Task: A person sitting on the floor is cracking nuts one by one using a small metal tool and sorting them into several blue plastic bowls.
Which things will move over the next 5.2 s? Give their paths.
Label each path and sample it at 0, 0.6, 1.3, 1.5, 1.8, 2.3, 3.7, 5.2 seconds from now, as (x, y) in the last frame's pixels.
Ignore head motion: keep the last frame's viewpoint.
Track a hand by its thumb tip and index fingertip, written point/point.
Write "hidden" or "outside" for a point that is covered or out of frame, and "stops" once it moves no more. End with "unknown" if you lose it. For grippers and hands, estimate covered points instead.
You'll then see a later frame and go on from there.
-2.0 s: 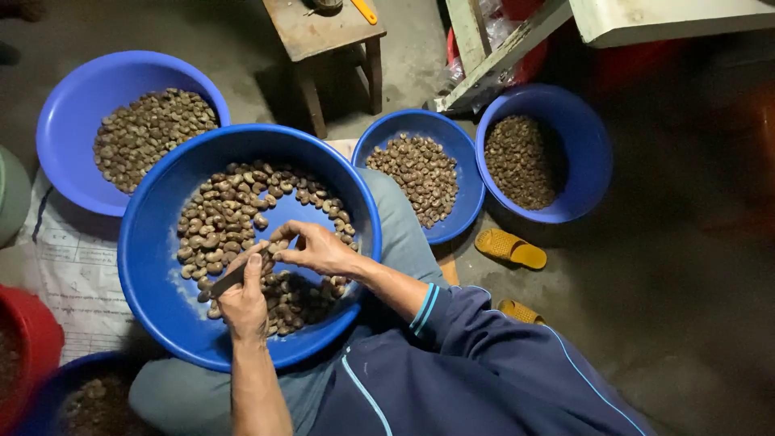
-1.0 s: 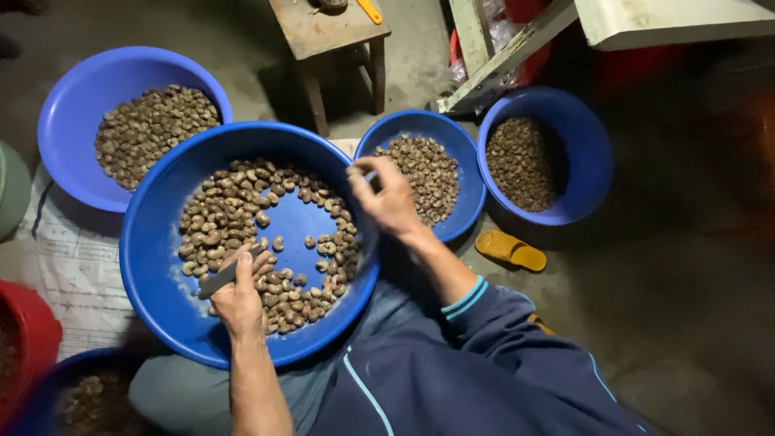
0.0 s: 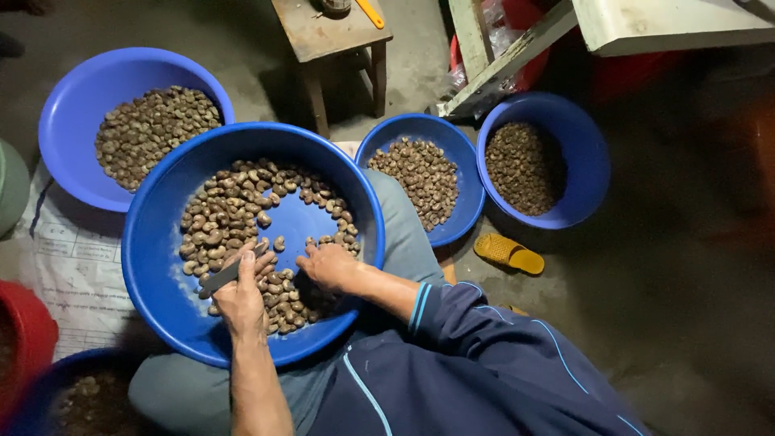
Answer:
left hand: (249, 254)/(250, 245) (252, 255)/(252, 246) (268, 254)/(271, 244) (267, 254)/(270, 243) (260, 257)/(263, 246) (262, 255)/(265, 241) (262, 255)/(265, 241) (258, 255)/(259, 244)
right hand: (312, 266)/(308, 263) (315, 266)/(320, 266) (285, 251)/(287, 246) (285, 248)/(286, 242) (283, 247)/(283, 244) (285, 245)/(281, 246) (284, 245)/(281, 233) (283, 249)/(276, 237)

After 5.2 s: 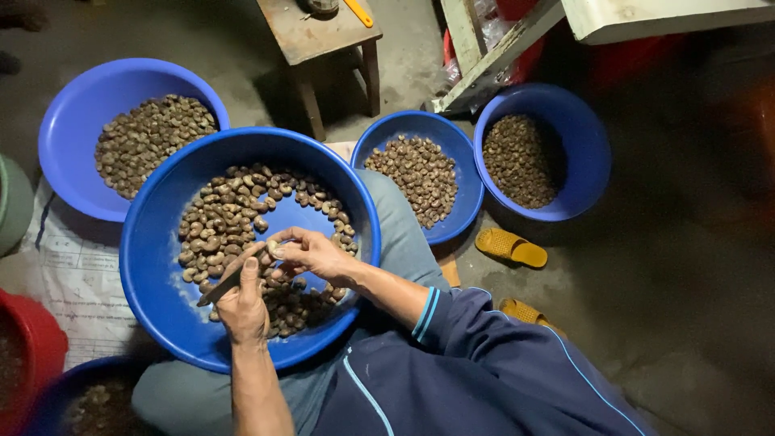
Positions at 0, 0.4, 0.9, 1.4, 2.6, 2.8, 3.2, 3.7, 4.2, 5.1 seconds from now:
small metal knife: (230, 281) (230, 281) (224, 277) (227, 275) (228, 272) (229, 274) (233, 273) (228, 277) (218, 288) (206, 281)
cashew nut: (274, 248) (271, 244) (315, 195) hidden hidden hidden hidden hidden hidden hidden
left hand: (252, 260)/(252, 248) (253, 258)/(255, 246) (240, 258)/(242, 248) (244, 258)/(245, 247) (248, 255)/(248, 244) (248, 253)/(249, 244) (249, 255)/(250, 244) (245, 256)/(247, 246) (234, 269)/(232, 259) (224, 262)/(221, 253)
right hand: (277, 252)/(271, 240) (278, 248)/(273, 241) (317, 204)/(316, 190) (361, 181)/(357, 164) (296, 249)/(300, 246) (271, 253)/(283, 255) (272, 247)/(268, 241) (276, 240)/(275, 233) (375, 165)/(374, 154) (280, 247)/(270, 242)

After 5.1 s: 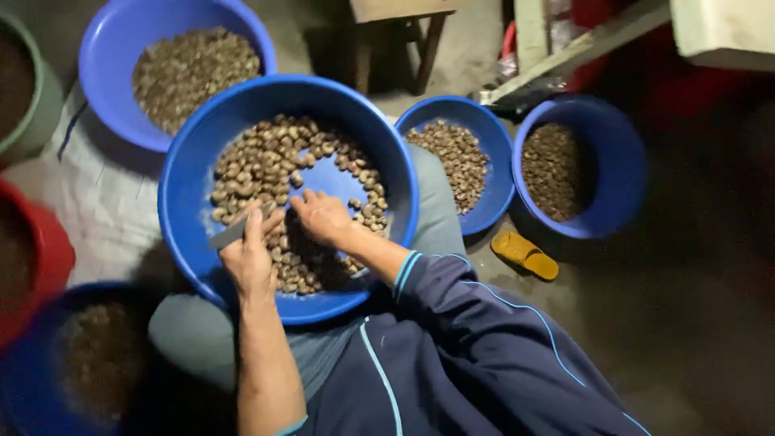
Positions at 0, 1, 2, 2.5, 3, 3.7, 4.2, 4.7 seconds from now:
small metal knife: (236, 229) (263, 224) (260, 220) (252, 226) (253, 226) (252, 227) (255, 229) (263, 229)
cashew nut: hidden (304, 202) (298, 199) (323, 188) (447, 162) hidden hidden hidden
left hand: (257, 213)/(254, 204) (289, 205)/(288, 199) (287, 204)/(289, 199) (275, 205)/(279, 197) (271, 212)/(276, 205) (271, 208)/(274, 204) (278, 212)/(280, 209) (286, 212)/(288, 207)
right hand: (306, 210)/(297, 202) (308, 204)/(307, 194) (303, 205)/(298, 189) (318, 195)/(320, 182) (446, 169)/(454, 157) (309, 228)/(308, 228) (312, 234)/(312, 227) (301, 209)/(302, 202)

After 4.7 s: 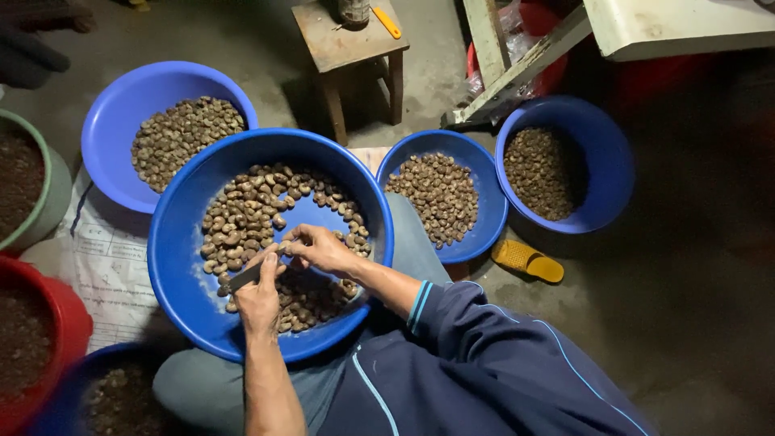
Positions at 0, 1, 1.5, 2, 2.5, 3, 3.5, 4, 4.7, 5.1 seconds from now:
cashew nut: (283, 247) (289, 239) (420, 171) hidden hidden hidden hidden hidden hidden hidden
cashew nut: hidden hidden hidden hidden hidden (287, 246) (280, 250) (281, 253) (289, 243) (388, 179)
left hand: (272, 255)/(274, 249) (262, 255)/(263, 246) (256, 256)/(259, 248) (259, 258)/(257, 249) (256, 256)/(256, 248) (266, 255)/(266, 248) (266, 253)/(268, 247) (269, 255)/(269, 245) (274, 255)/(274, 245) (256, 255)/(256, 247)
right hand: (287, 248)/(288, 242) (291, 240)/(293, 233) (417, 174)/(424, 165) (312, 260)/(302, 240) (303, 277)/(301, 274) (293, 243)/(286, 240) (285, 252)/(279, 238) (284, 254)/(279, 239) (291, 245)/(285, 242) (386, 182)/(390, 166)

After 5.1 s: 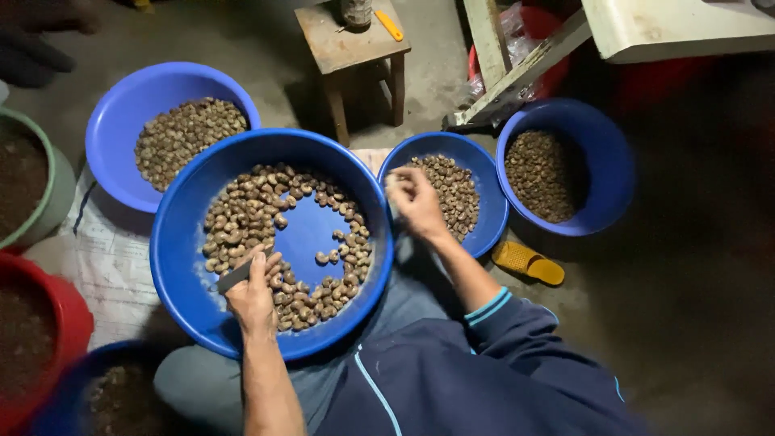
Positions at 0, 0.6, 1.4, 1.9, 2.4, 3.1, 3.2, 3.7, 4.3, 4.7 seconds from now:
small metal knife: (241, 272) (228, 281) (238, 275) (257, 275) (256, 275) (255, 275) (247, 275) (215, 294) (214, 294) (233, 272)
left hand: (259, 255)/(259, 247) (243, 256)/(244, 249) (252, 256)/(252, 247) (282, 258)/(286, 250) (282, 258)/(284, 250) (276, 258)/(277, 250) (269, 255)/(269, 247) (226, 271)/(223, 265) (227, 267)/(222, 259) (246, 253)/(247, 244)
right hand: (389, 185)/(393, 169) (306, 269)/(293, 255) (293, 266)/(299, 255) (298, 252)/(298, 236) (297, 258)/(292, 240) (299, 255)/(292, 243) (301, 253)/(294, 236) (389, 198)/(390, 175) (278, 265)/(264, 269) (290, 262)/(292, 252)

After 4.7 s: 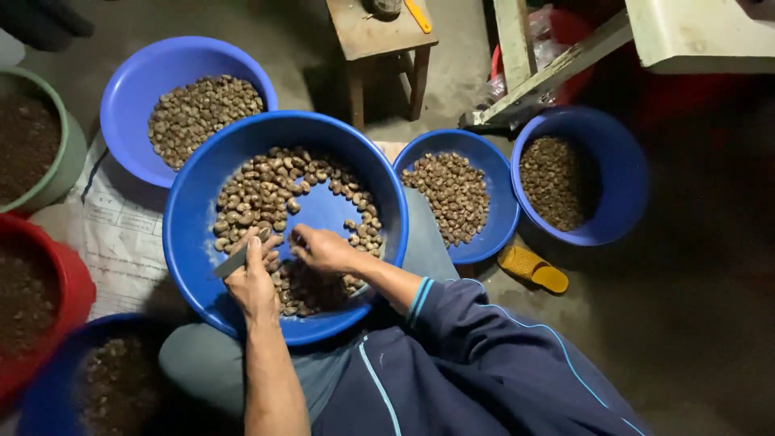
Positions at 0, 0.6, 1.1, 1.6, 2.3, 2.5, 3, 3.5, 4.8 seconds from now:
small metal knife: (239, 257) (258, 261) (258, 262) (259, 263) (263, 262) (255, 261) (242, 258) (223, 271) (259, 266)
cashew nut: hidden (300, 235) (299, 237) (300, 237) (304, 237) (302, 236) (412, 172) hidden hidden
left hand: (252, 238)/(254, 229) (283, 244)/(287, 234) (283, 243)/(285, 233) (286, 244)/(289, 235) (292, 248)/(294, 240) (279, 241)/(281, 232) (262, 242)/(263, 234) (235, 250)/(235, 241) (288, 249)/(292, 240)
right hand: (295, 251)/(296, 240) (304, 247)/(298, 222) (304, 245)/(294, 223) (304, 245)/(294, 222) (305, 243)/(297, 226) (307, 247)/(299, 228) (407, 179)/(415, 158) (347, 203)/(341, 185) (305, 247)/(296, 233)

